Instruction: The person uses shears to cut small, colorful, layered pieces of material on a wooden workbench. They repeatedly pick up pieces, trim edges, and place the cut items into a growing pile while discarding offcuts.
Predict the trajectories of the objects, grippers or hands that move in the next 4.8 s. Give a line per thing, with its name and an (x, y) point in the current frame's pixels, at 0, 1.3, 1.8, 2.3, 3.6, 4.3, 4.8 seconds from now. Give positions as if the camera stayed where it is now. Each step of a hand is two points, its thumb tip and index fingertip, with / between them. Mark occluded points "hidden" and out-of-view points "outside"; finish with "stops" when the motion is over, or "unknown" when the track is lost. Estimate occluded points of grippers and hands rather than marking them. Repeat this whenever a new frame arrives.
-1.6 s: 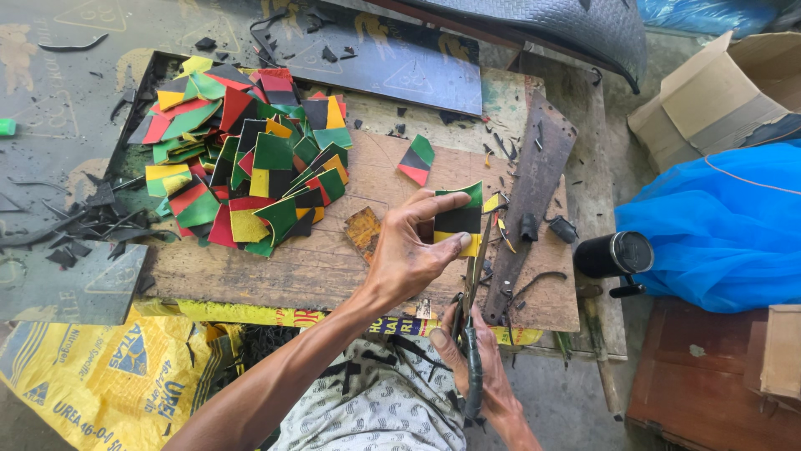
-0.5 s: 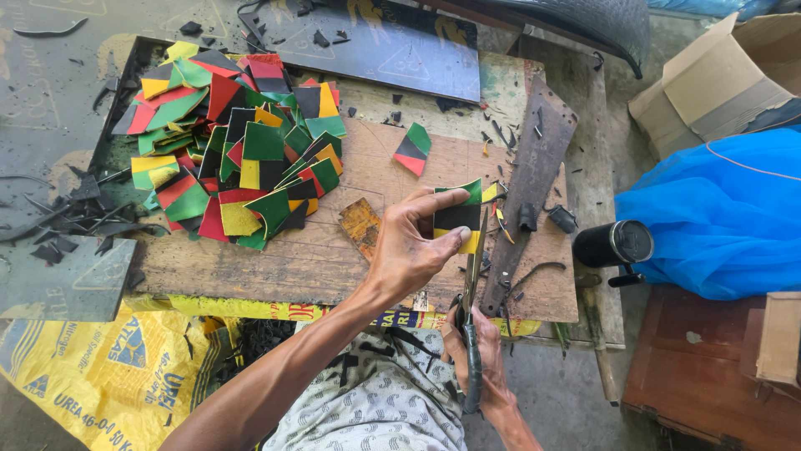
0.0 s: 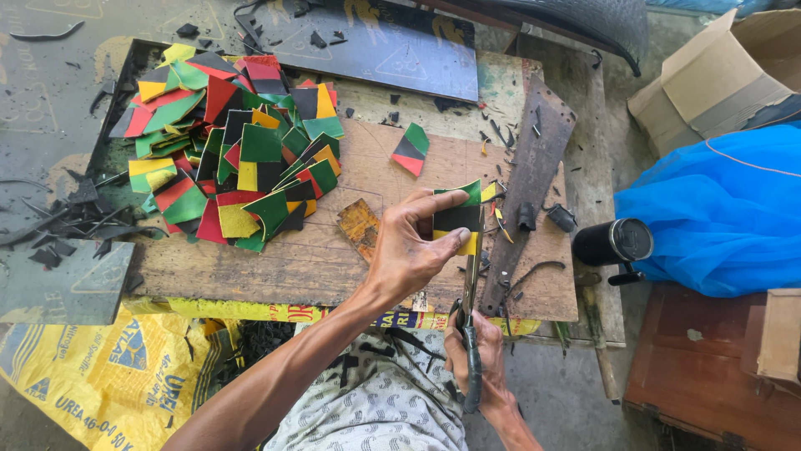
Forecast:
large black-handled shears: (468, 312) (474, 322) (473, 323) (472, 322) (475, 298) (457, 307) (439, 318)
green, black and yellow piece: (458, 219) (472, 251) (472, 255) (471, 254) (441, 195) (408, 129) (394, 160)
rusty orange rectangular block: (362, 231) (362, 231) (362, 231) (362, 231) (362, 231) (362, 231) (382, 250)
left hand: (466, 234)/(467, 195) (476, 261)/(481, 226) (473, 266)/(483, 224) (475, 267)/(485, 228) (432, 216)/(434, 193) (400, 163)/(405, 139) (353, 244)/(378, 206)
right hand: (447, 330)/(450, 335) (447, 323)/(448, 331) (450, 324)/(452, 330) (450, 326)/(448, 339) (454, 308)/(454, 325) (440, 316)/(450, 337) (432, 336)/(444, 341)

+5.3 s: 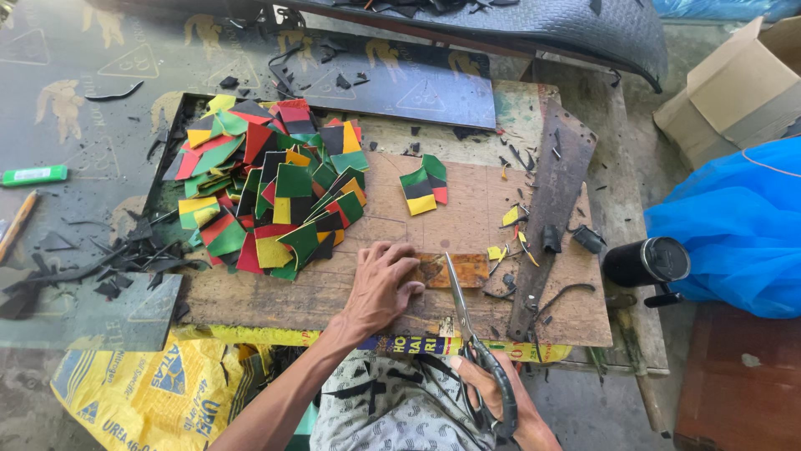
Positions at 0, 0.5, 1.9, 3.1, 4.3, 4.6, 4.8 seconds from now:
green, black and orange piece: hidden hidden hidden hidden (347, 236) (390, 283) (395, 288)
left hand: (417, 289)/(416, 264) (421, 274)/(421, 251) (403, 224)/(388, 219) (333, 242)/(330, 227) (340, 229)/(320, 192) (390, 281)/(378, 236) (392, 289)/(386, 252)

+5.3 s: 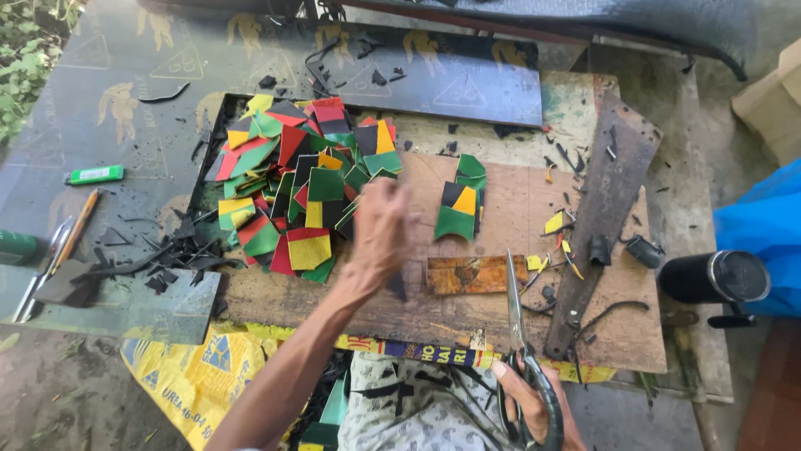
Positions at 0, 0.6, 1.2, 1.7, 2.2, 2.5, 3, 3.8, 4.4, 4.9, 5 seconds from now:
large black-handled shears: (518, 346) (501, 339) (507, 340) (510, 337) (511, 338) (511, 337) (488, 334) (504, 345) (507, 345) (516, 330) (520, 327)
stack of multicolored striped pieces: (372, 204) (376, 197) (392, 193) (421, 227) (423, 233) (414, 235) (414, 235) (419, 230) (439, 218) (471, 196) (477, 198)
left hand: (415, 213)/(410, 184) (374, 226)/(367, 194) (383, 206)/(378, 200) (401, 229)/(399, 225) (409, 232)/(400, 214) (383, 223)/(376, 208) (373, 241)/(360, 214) (402, 234)/(387, 202) (442, 228)/(419, 193) (476, 217)/(454, 180) (479, 214)/(460, 170)
right hand: (497, 366)/(508, 383) (482, 363)/(494, 385) (487, 359)/(497, 378) (489, 359)/(500, 380) (492, 360)/(501, 380) (491, 359)/(502, 380) (471, 357)/(481, 379) (486, 362)/(498, 386) (489, 366)/(501, 384) (496, 354)/(504, 375) (501, 350)/(509, 369)

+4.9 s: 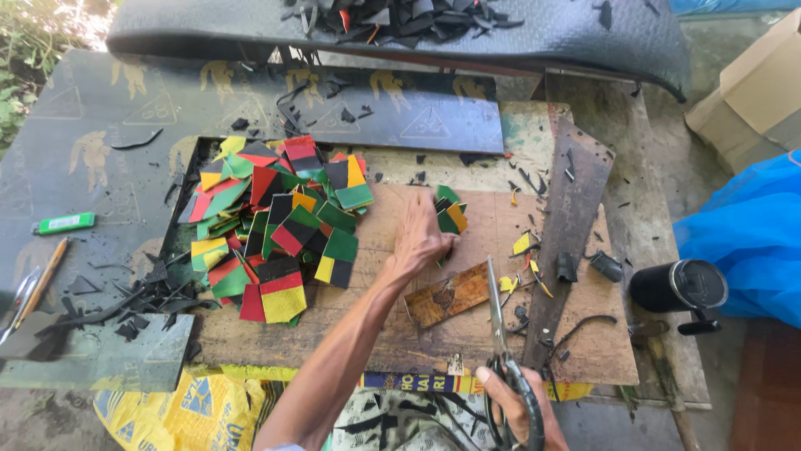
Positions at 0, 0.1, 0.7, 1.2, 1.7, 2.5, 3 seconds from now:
large black-handled shears: (501, 348) (504, 344) (511, 341) (517, 328) (525, 330) (510, 326) (504, 328)
stack of multicolored striped pieces: (448, 219) (455, 221) (467, 224) (479, 257) (439, 107) (428, 117) (428, 117)
bunch of black, orange and green pieces: (349, 182) (349, 182) (349, 182) (349, 182) (349, 182) (361, 181) (393, 202)
left hand: (455, 239)/(431, 205) (458, 236)/(436, 195) (459, 241)/(454, 212) (451, 281)/(467, 244) (441, 118)/(430, 94) (361, 194)/(361, 158) (405, 204)/(422, 175)
right hand: (483, 373)/(493, 394) (488, 369)/(497, 388) (493, 362)/(501, 382) (499, 344)/(505, 368) (511, 359)/(524, 351) (494, 352)/(504, 367) (487, 352)/(496, 366)

